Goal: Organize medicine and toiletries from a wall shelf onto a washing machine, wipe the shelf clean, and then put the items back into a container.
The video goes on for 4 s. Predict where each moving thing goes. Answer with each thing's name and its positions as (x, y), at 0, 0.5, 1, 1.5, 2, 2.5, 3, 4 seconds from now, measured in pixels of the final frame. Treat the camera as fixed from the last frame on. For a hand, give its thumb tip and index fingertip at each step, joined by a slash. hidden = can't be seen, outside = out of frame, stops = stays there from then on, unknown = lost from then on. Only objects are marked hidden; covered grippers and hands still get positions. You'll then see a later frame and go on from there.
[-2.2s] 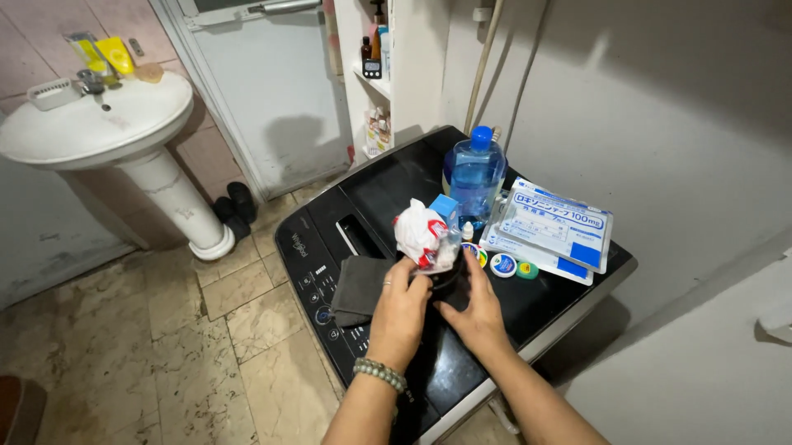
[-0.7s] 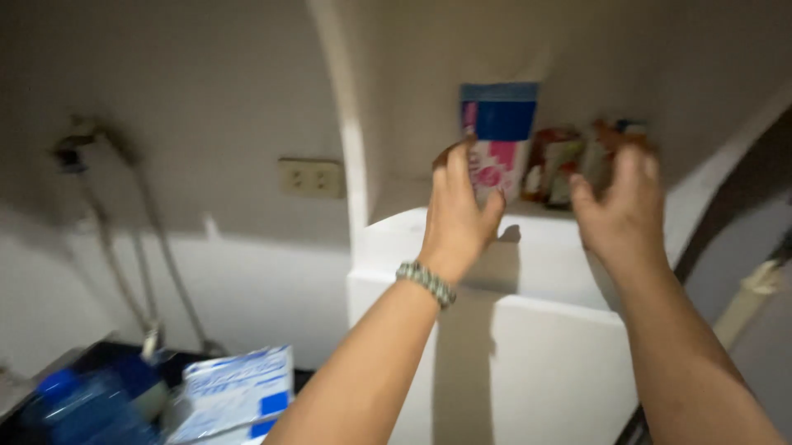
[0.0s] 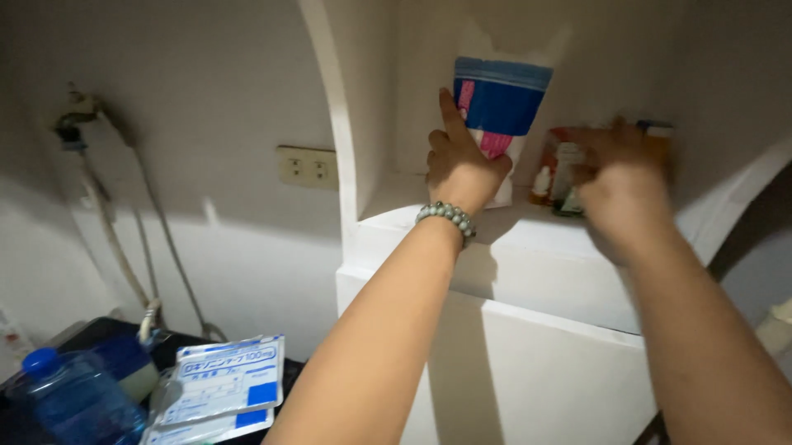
white, pink and blue cotton rolls pack: (497, 124) (347, 185) (210, 346) (210, 368) (191, 376) (185, 384) stops
small green glass bottle: (567, 179) (500, 198) (266, 402) (233, 438) (227, 430) hidden hidden hidden
red and white medicine box: (557, 148) (557, 148) (557, 148) (557, 148) (557, 148) (557, 148) (564, 173) (560, 169)
yellow bottle: (656, 146) hidden hidden hidden hidden hidden (631, 191) hidden
left hand: (504, 166)/(436, 92) (380, 248)/(250, 157) (213, 388)/(169, 351) (213, 397)/(190, 354) (204, 403)/(194, 370) (264, 324)/(267, 297) (563, 198)/(563, 138) (562, 193)/(570, 132)
right hand: (586, 180)/(580, 140) (509, 182)/(513, 158) (256, 401)/(257, 375) (222, 441)/(223, 418) (222, 440)/(220, 408) (353, 326)/(370, 294) (633, 188)/(662, 166) (589, 159)/(629, 131)

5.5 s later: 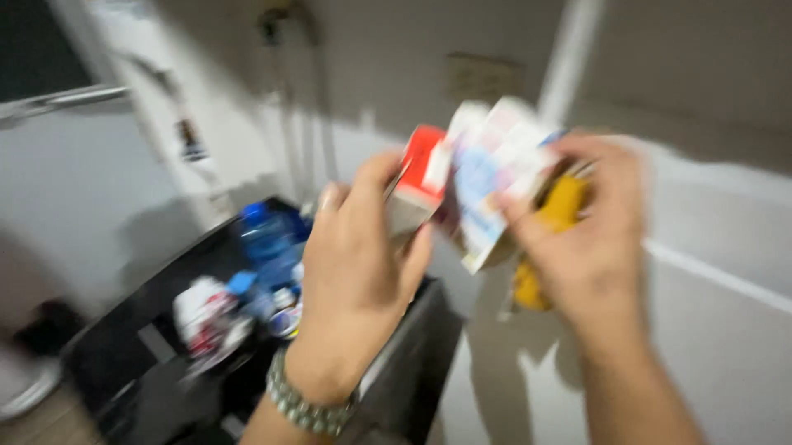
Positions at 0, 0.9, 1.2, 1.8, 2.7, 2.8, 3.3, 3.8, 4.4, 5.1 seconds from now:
red and white medicine box: (418, 179) (271, 355) (273, 351) (216, 391) stops
flat white medicine boxes with pastel print: (495, 173) (306, 372) (299, 376) stops
yellow bottle: (549, 241) (360, 392) (358, 360) (333, 329) (326, 312) (322, 313) (318, 310) (318, 313) (304, 321) (285, 331)
left hand: (421, 229)/(401, 157) (276, 383)/(255, 346) (276, 365)/(246, 338) (265, 333)/(267, 298) (309, 290)/(314, 285) (309, 289)/(314, 285) (312, 286)/(315, 286) (304, 293)/(306, 286) (208, 374)/(210, 357) (177, 422)/(166, 401)
right hand: (501, 202)/(558, 152) (332, 353)/(353, 328) (347, 319)/(358, 313) (348, 306)/(341, 290) (331, 316)/(319, 286) (328, 318)/(315, 288) (322, 317)/(310, 288) (321, 323)/(312, 291) (279, 334)/(272, 313) (192, 403)/(176, 386)

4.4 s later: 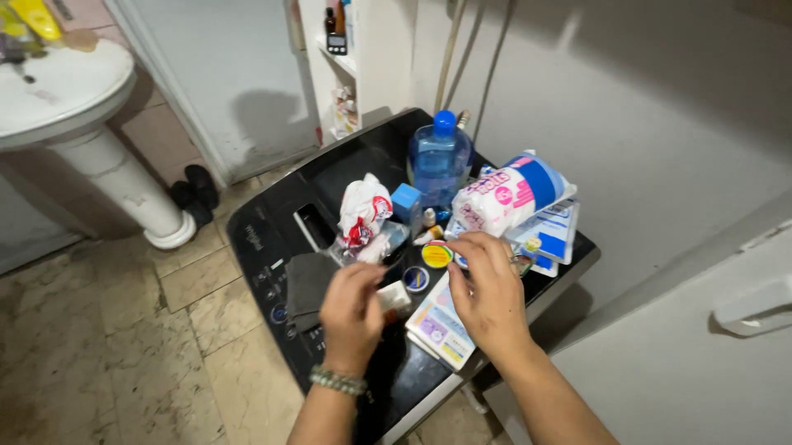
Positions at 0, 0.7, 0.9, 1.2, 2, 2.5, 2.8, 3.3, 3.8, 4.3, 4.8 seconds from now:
dark gray cloth: (309, 284) (314, 286) (277, 266) (370, 193) outside hidden hidden outside outside outside outside
left hand: (369, 286)/(376, 272) (315, 315)/(307, 294) (262, 288)/(252, 282) (363, 233)/(352, 214) outside unknown
right hand: (451, 269)/(452, 245) (361, 312)/(351, 293) (365, 303)/(356, 284) (456, 247)/(427, 199) outside unknown

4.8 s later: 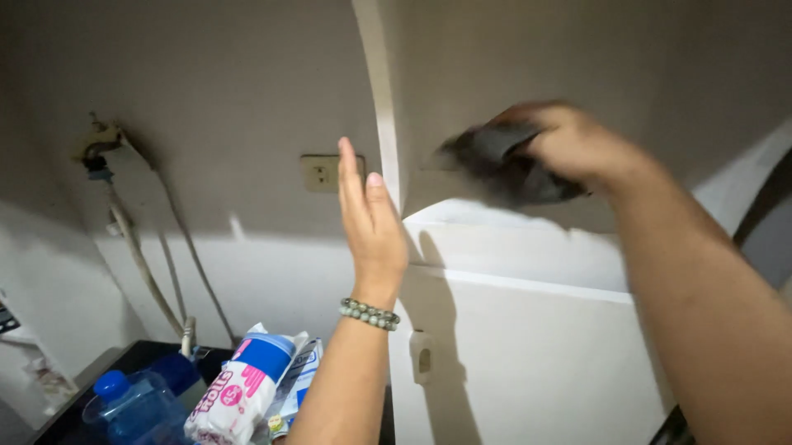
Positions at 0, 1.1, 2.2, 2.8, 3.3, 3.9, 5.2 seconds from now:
dark gray cloth: (510, 161) (601, 166) outside outside (551, 170) (508, 158) outside
left hand: (373, 177)/(345, 141) (488, 158)/(472, 127) (497, 61)/(473, 15) (495, 72)/(480, 24) (509, 83)/(498, 34) (488, 87)/(469, 40) (584, 94)/(599, 43)
right hand: (509, 157)/(479, 143) (561, 168)/(572, 167) outside outside (554, 171)/(532, 165) (499, 162)/(479, 152) (677, 21)/outside

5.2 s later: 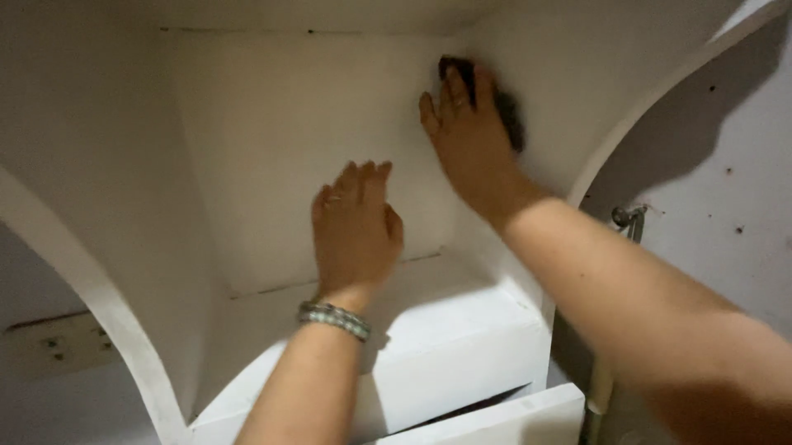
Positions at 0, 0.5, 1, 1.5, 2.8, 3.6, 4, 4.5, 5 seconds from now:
dark gray cloth: (485, 103) (477, 235) (356, 340) (447, 261) (606, 59) (480, 136) (504, 141) (466, 217) (446, 298)
left hand: (386, 207)/(383, 163) (352, 206)/(345, 169) (291, 283)/(283, 255) (317, 298)/(318, 278) (424, 159)/(421, 141) (414, 192)/(405, 162) (410, 194)/(403, 167) (426, 205)/(422, 181) (436, 258)/(425, 234)
right hand: (439, 138)/(425, 93) (431, 245)/(433, 248) (305, 306)/(317, 305) (443, 255)/(450, 242) (523, 130)/(512, 95) (451, 165)/(458, 153) (484, 153)/(467, 146) (421, 239)/(426, 242) (448, 304)/(440, 298)

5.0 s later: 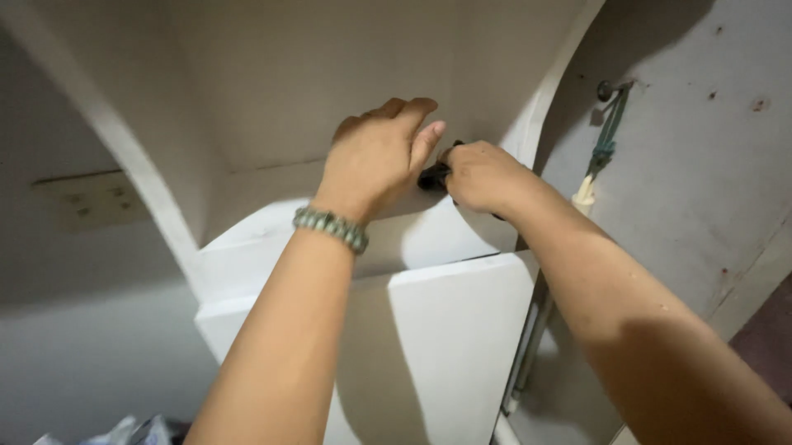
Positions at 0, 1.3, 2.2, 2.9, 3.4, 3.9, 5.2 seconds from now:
dark gray cloth: (445, 174) (522, 167) (504, 142) (383, 141) (438, 160) (282, 179) outside
left hand: (435, 125)/(428, 105) (258, 219)/(247, 165) (379, 184)/(379, 140) (233, 192)/(254, 152) (282, 170)/(288, 148) (143, 262)/(147, 221) outside
right hand: (446, 179)/(441, 175) (525, 181)/(541, 156) (499, 190)/(508, 146) (416, 128)/(426, 101) (409, 163)/(412, 153) (251, 197)/(252, 187) outside

